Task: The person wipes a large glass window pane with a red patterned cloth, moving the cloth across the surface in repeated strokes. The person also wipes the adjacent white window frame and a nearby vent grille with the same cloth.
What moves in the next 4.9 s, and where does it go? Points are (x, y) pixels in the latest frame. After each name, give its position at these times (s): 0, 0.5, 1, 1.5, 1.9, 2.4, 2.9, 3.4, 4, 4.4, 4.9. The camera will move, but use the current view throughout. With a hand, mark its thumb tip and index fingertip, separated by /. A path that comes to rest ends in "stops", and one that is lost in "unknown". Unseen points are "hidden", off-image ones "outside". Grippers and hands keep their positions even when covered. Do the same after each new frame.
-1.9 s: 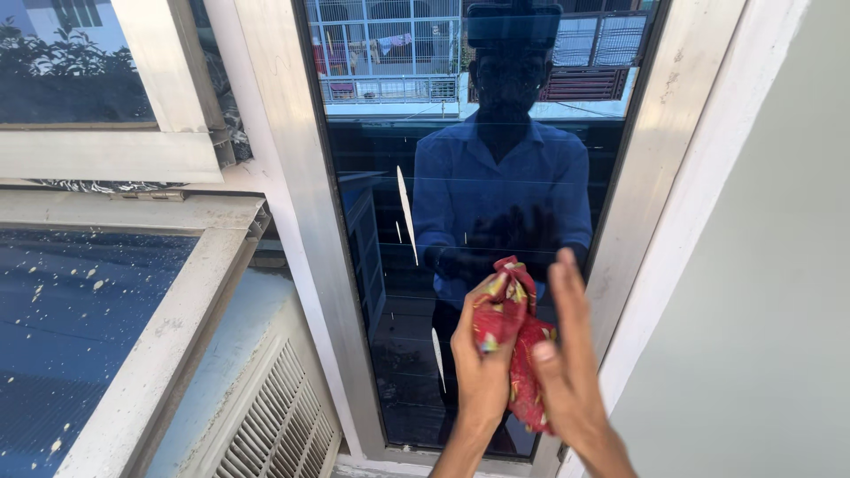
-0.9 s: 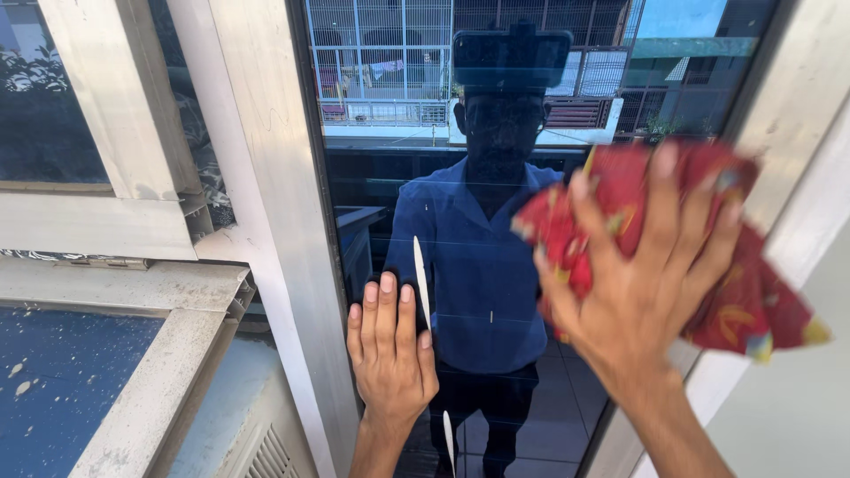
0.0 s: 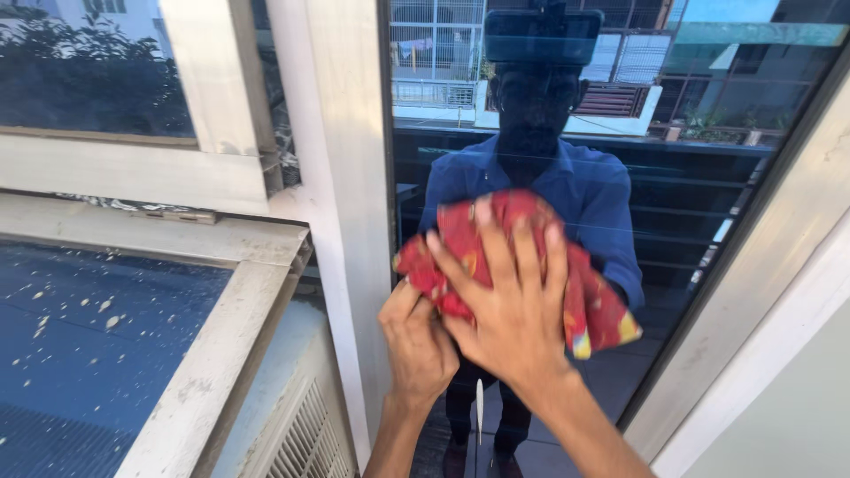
red patterned cloth: (511, 268) (482, 174) (433, 277) (446, 391) (450, 322) (458, 400) (444, 406) (443, 398) (461, 415) (595, 416) (689, 449)
left hand: (435, 310)/(434, 285) (392, 337)/(384, 318) (339, 351)/(329, 320) (373, 344)/(387, 281) (354, 354)/(390, 289) (381, 414)/(399, 356) (382, 426)/(380, 374) (368, 440)/(352, 381) (397, 427)/(390, 368) (514, 413)/(523, 358) (625, 414)/(647, 374)
right hand: (437, 298)/(433, 241) (387, 223)/(389, 136) (371, 311)/(354, 273) (372, 402)/(364, 370) (389, 356)/(382, 339) (398, 424)/(385, 400) (386, 422)/(382, 407) (385, 417)/(382, 401) (398, 430)/(393, 406) (539, 424)/(529, 402) (628, 444)/(640, 398)

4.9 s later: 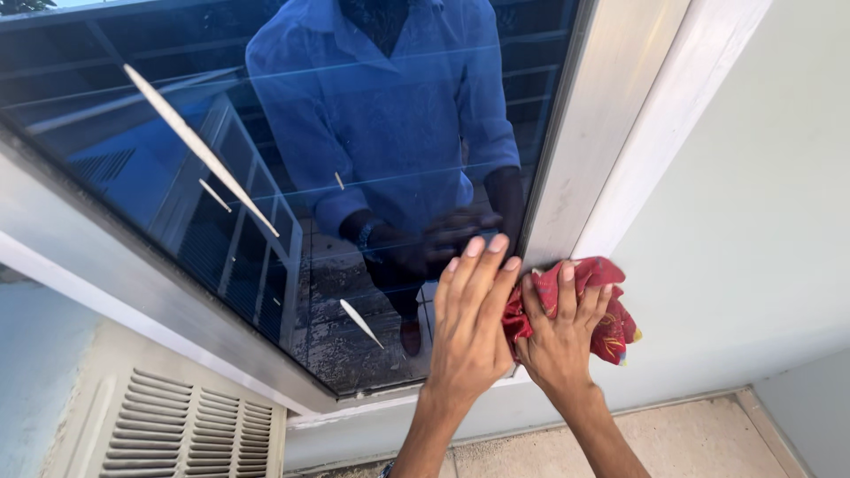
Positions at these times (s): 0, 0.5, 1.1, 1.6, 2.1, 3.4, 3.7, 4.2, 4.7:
red patterned cloth: (571, 305) (543, 309) (408, 247) (555, 241) (611, 119) (719, 4) (667, 80) (561, 228) (453, 249)
left hand: (494, 302)/(506, 256) (454, 300)/(454, 246) (415, 346)/(383, 304) (497, 266)/(481, 193) (474, 235)/(458, 153) (470, 226)/(479, 102) (503, 170)/(485, 42) (432, 193)/(406, 88) (315, 269)/(272, 196)
right hand: (519, 315)/(521, 271) (493, 306)/(501, 270) (346, 272)/(309, 235) (473, 245)/(484, 191) (503, 135)/(584, 30) (558, 66)/outside (527, 117)/outside (451, 247)/(443, 193) (378, 281)/(378, 267)

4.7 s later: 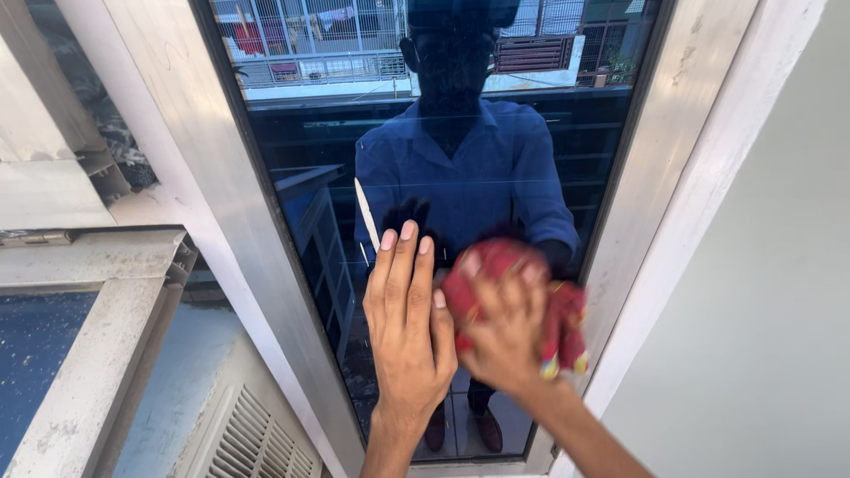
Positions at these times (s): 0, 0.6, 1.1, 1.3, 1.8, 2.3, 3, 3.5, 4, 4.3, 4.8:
red patterned cloth: (515, 305) (423, 270) (466, 204) (359, 252) (494, 300) (463, 385) (420, 421) (372, 392) (378, 386) (424, 418) (396, 383)
left hand: (437, 294)/(428, 242) (367, 331)/(348, 285) (333, 346)/(318, 296) (317, 353)/(292, 309) (359, 350)/(343, 296) (371, 364)/(363, 312) (351, 451)/(336, 393) (359, 446)/(335, 422) (363, 451)/(332, 426) (381, 422)/(358, 389) (384, 428)/(360, 400)
right hand: (453, 327)/(459, 312) (387, 300)/(375, 258) (418, 231)/(402, 158) (317, 300)/(282, 250) (464, 328)/(455, 282) (421, 410)/(402, 378) (397, 434)/(364, 415) (347, 406)/(330, 387) (345, 408)/(334, 381) (393, 431)/(379, 416) (367, 396)/(355, 381)

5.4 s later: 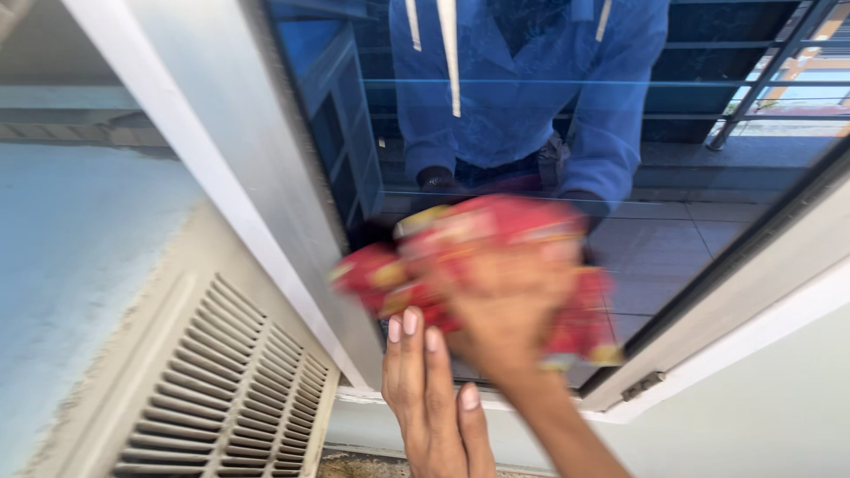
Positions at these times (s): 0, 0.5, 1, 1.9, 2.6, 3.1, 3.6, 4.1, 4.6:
red patterned cloth: (485, 276) (660, 292) (644, 368) (769, 369) outside outside outside (520, 365) (475, 358)
left hand: (461, 384)/(430, 327) (493, 383)/(486, 319) (529, 397)/(530, 330) (572, 348)/(571, 300) (555, 371)/(566, 356) (531, 359)/(541, 348) (504, 362)/(528, 358) (423, 453)/(421, 447) (391, 447)/(370, 403)
right hand: (430, 301)/(436, 257) (566, 312)/(620, 245) (576, 374)/(610, 330) (658, 364)/(722, 309) (708, 293)/(836, 268) (763, 203)/outside (778, 326)/outside (475, 395)/(434, 384) (437, 383)/(386, 379)

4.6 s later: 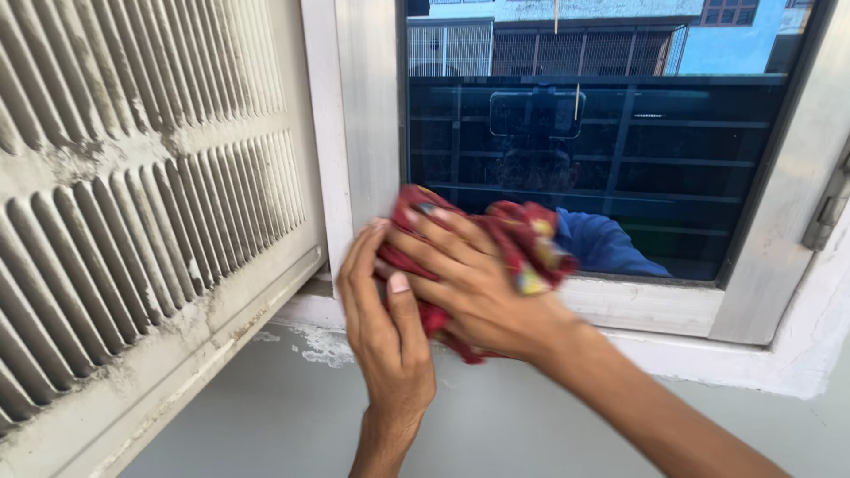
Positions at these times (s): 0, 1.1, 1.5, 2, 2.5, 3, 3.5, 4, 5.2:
red patterned cloth: (471, 263) (410, 224) (388, 90) (406, 209) (393, 25) (474, 297) (508, 297) (784, 353) outside
left hand: (390, 280)/(379, 233) (375, 328)/(344, 273) (394, 323)/(354, 256) (386, 328)/(361, 271) (367, 355)/(359, 291) (349, 335)/(342, 278) (453, 338)/(440, 275) (617, 345)/(624, 298) (619, 320)/(644, 284)
right hand: (434, 316)/(390, 262) (356, 281)/(331, 215) (321, 116)/(290, 70) (347, 241)/(313, 210) (347, 60)/outside (463, 350)/(400, 334) (468, 341)/(442, 308) (688, 355)/(699, 281) (769, 3)/outside

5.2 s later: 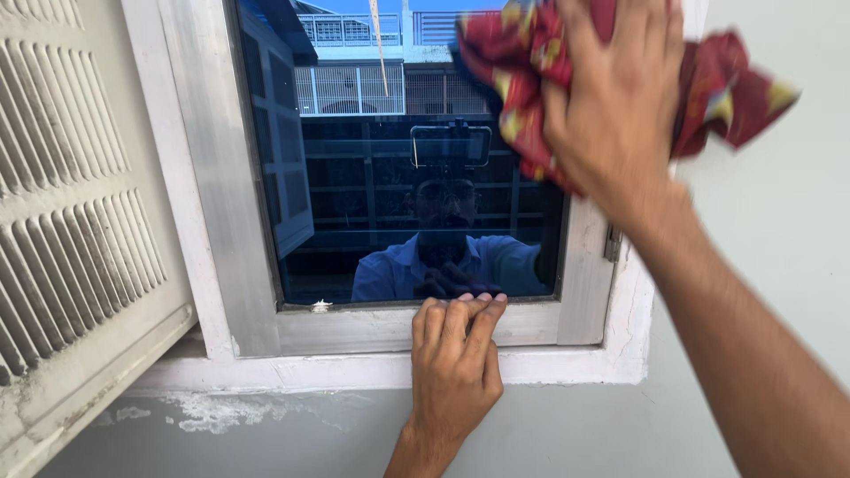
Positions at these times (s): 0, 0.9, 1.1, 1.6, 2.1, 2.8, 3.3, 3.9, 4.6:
red patterned cloth: (611, 80) (575, 375) (582, 383) (320, 317) (396, 165) (574, 249) (565, 169) (571, 212) (582, 115)
left hand: (485, 330)/(499, 297) (463, 353)/(477, 308) (416, 380)/(424, 326) (319, 402)/(311, 348) (347, 393)/(333, 340) (472, 348)/(477, 299) (483, 240)/(480, 216) (489, 145)/(477, 112) (498, 123)/(500, 81)
right hand: (549, 85)/outside (522, 396)/(497, 346) (529, 399)/(514, 342) (283, 352)/(253, 308) (357, 193)/(325, 134) (529, 246)/(550, 184) (512, 182)/(549, 103) (523, 239)/(535, 164) (529, 153)/(551, 65)

